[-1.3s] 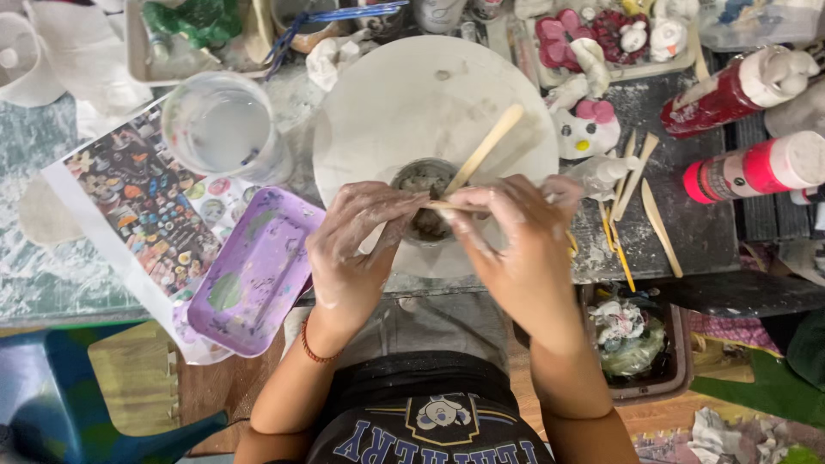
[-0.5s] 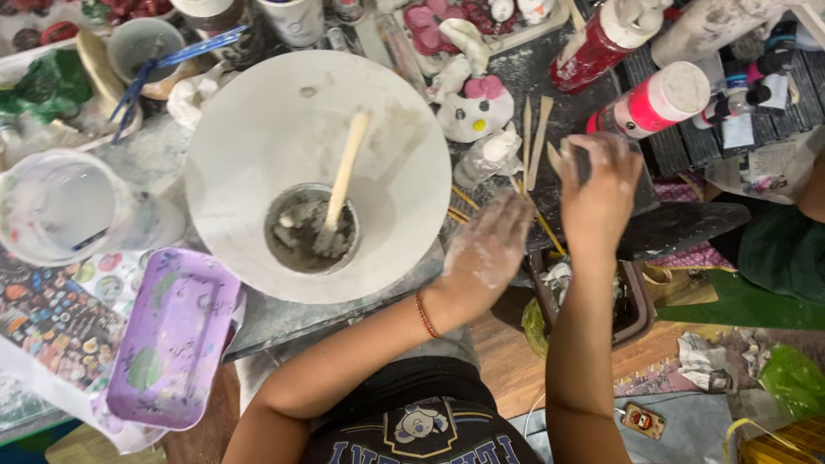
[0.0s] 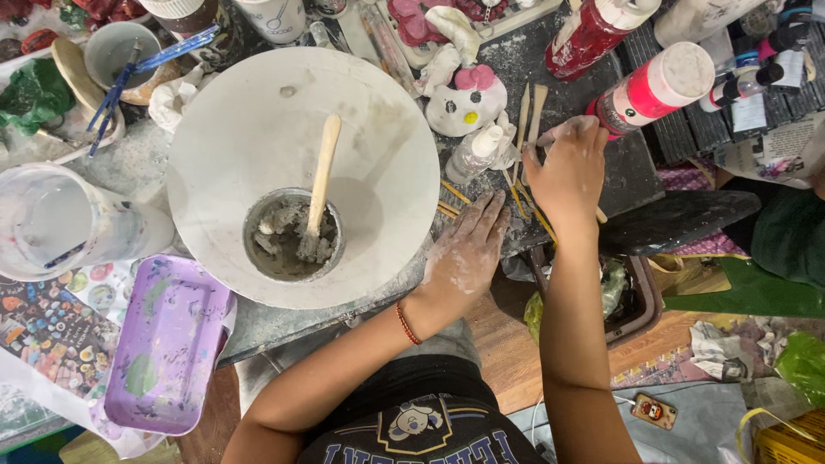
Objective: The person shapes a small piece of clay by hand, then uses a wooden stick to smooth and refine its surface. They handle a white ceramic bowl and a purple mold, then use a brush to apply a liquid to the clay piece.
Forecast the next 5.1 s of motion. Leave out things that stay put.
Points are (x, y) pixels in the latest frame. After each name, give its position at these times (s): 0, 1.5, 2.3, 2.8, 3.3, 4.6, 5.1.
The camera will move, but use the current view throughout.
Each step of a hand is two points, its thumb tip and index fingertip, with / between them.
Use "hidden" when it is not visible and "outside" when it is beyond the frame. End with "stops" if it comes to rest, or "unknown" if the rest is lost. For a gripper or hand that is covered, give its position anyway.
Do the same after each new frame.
wooden modeling tool with flared flat end: (532, 133) (287, 246) (293, 244) (296, 243) (294, 238) (340, 225) (346, 220)
left hand: (491, 249)/(501, 208) (200, 300)/(177, 289) (209, 303)/(186, 300) (218, 300)/(195, 296) (218, 294)/(193, 294) (256, 287)/(211, 263) (235, 279)/(229, 263)
right hand: (528, 148)/(547, 143) (345, 238)/(332, 222) (323, 238)/(318, 221) (310, 241)/(317, 220) (319, 234)/(312, 214) (308, 251)/(342, 216) (323, 244)/(346, 214)

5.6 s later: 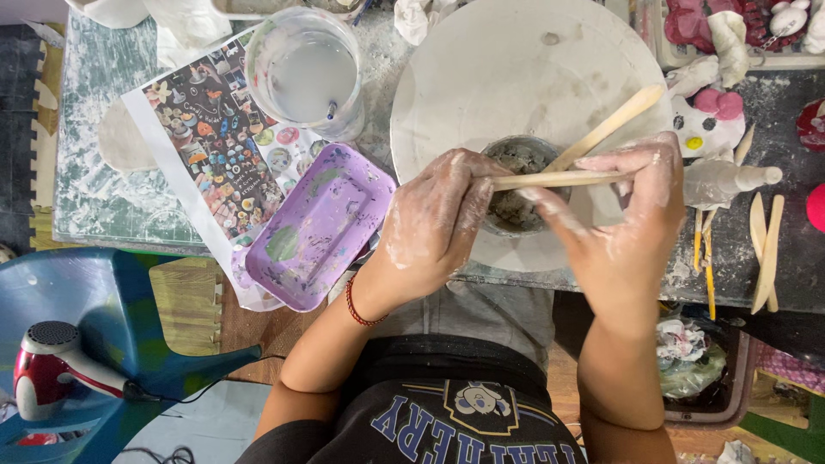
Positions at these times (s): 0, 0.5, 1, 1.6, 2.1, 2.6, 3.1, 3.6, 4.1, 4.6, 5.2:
wooden modeling tool with flared flat end: (567, 179) (538, 176) (558, 175) (557, 185) (568, 195) (572, 219) (598, 198) (599, 191) stops
left hand: (485, 185)/(493, 172) (458, 165)/(463, 156) (483, 185)/(479, 164) (478, 199)/(489, 155) (497, 192)/(503, 170) (505, 214)/(513, 180) (490, 196)/(507, 162) (484, 199)/(507, 166) (477, 197)/(503, 161) (474, 198)/(503, 160) (474, 206)/(507, 164)
right hand: (530, 186)/(594, 170) (557, 191)/(562, 162) (538, 191)/(574, 169) (573, 194)/(593, 175) (546, 203)/(564, 173) (539, 215)/(550, 192) (565, 196)/(575, 179) (557, 196)/(568, 177) (569, 194)/(562, 168) (559, 192)/(563, 174) (558, 202)/(560, 173)

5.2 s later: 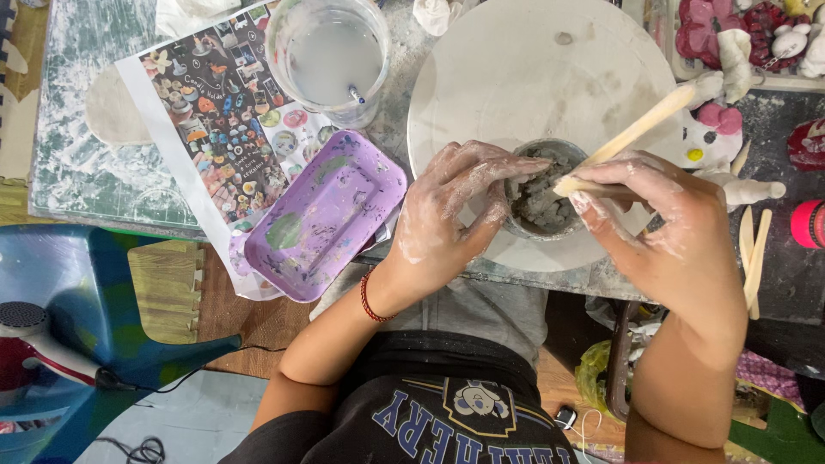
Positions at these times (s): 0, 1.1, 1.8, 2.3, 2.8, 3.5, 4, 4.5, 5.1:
wooden modeling tool with flared flat end: (619, 191) (619, 200) (623, 201) (623, 195) (606, 204) (605, 197) (606, 200) (609, 204) (613, 216)
left hand: (495, 201)/(537, 160) (530, 212)/(543, 177) (532, 216)/(553, 188) (541, 209)/(556, 176) (505, 204)/(526, 172) (506, 194)/(529, 159) (514, 197)/(532, 162) (514, 199)/(534, 163) (525, 211)/(545, 176)
right hand: (580, 202)/(585, 173) (574, 203)/(576, 182) (577, 209)/(589, 182) (560, 205)/(581, 183) (592, 210)/(595, 186) (586, 199)/(592, 177) (573, 196)/(585, 178) (577, 202)/(590, 190) (580, 210)/(594, 205)

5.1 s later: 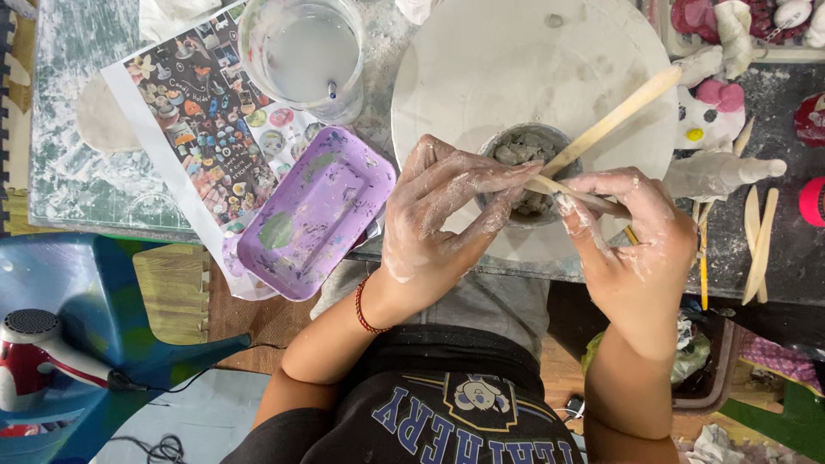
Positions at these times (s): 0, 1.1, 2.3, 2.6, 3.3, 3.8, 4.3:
wooden modeling tool with flared flat end: (599, 204) (598, 201) (568, 311) (629, 351) (640, 257) (585, 205) (585, 195)
left hand: (509, 203)/(524, 166) (504, 202)/(519, 165) (537, 262)/(542, 241) (592, 309)/(619, 287) (547, 238)/(570, 204) (521, 192)/(531, 151) (520, 186)/(532, 141)
right hand: (567, 199)/(582, 193) (564, 199)/(573, 190) (623, 289)/(622, 270) (644, 325)/(661, 315) (606, 244)/(612, 225) (571, 190)/(584, 175) (568, 175)/(580, 162)

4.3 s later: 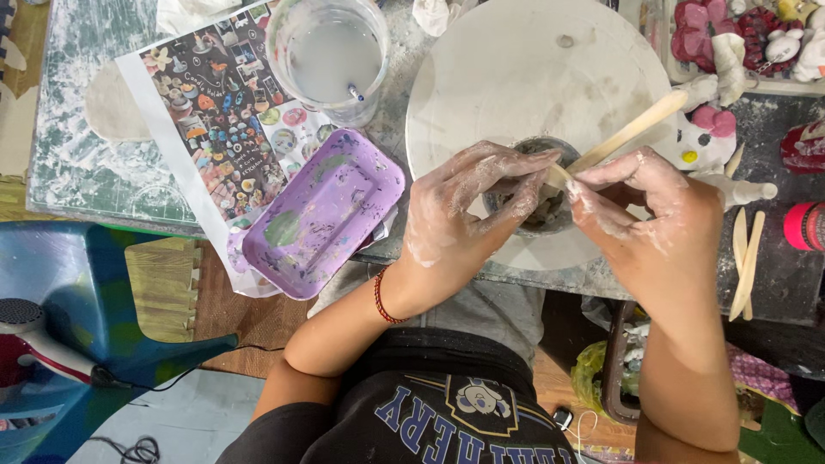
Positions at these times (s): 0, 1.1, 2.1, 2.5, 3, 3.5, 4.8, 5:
wooden modeling tool with flared flat end: (593, 206) (589, 184) (580, 195) (580, 189) (584, 183) (583, 183) (619, 191) (619, 188)
left hand: (532, 194)/(547, 152) (502, 196)/(503, 176) (505, 188)/(509, 160) (511, 190)/(514, 165) (511, 188)/(518, 160) (502, 178)/(512, 160) (521, 203)/(538, 181) (518, 206)/(539, 177)
right hand: (576, 187)/(588, 175) (593, 208)/(595, 179) (596, 202)/(600, 183) (574, 194)/(599, 181) (574, 189)/(590, 171) (598, 195)/(592, 169) (578, 200)/(592, 178) (567, 195)/(589, 182)

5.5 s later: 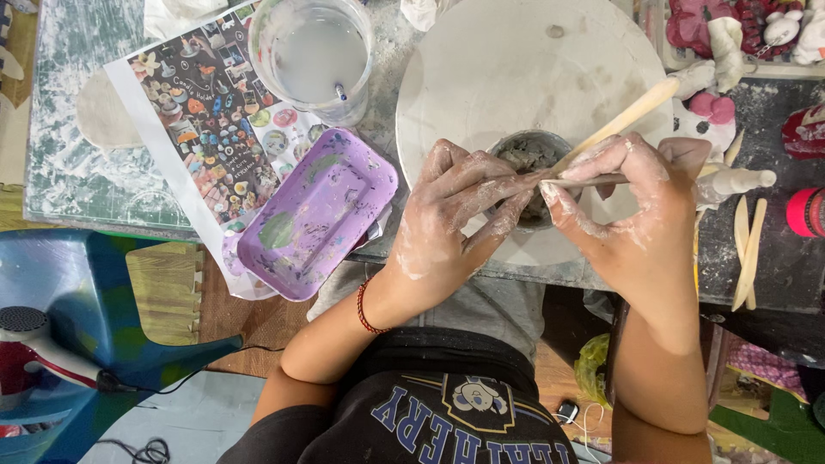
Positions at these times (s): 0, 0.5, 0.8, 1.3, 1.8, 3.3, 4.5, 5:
wooden modeling tool with flared flat end: (616, 178) (614, 182) (614, 188) (593, 196) (598, 191) (585, 179) (573, 186) (578, 193)
left hand: (518, 207)/(534, 175) (506, 200)/(526, 166) (511, 204)/(523, 178) (503, 185)/(511, 160) (495, 200)/(517, 168) (501, 188)/(507, 158) (496, 179)/(499, 160) (507, 192)/(508, 173)
right hand: (550, 189)/(582, 185) (558, 189)/(568, 170) (553, 199)/(566, 175) (564, 205)/(566, 170) (571, 199)/(574, 176) (575, 190)/(579, 164) (556, 192)/(571, 175) (562, 203)/(570, 180)

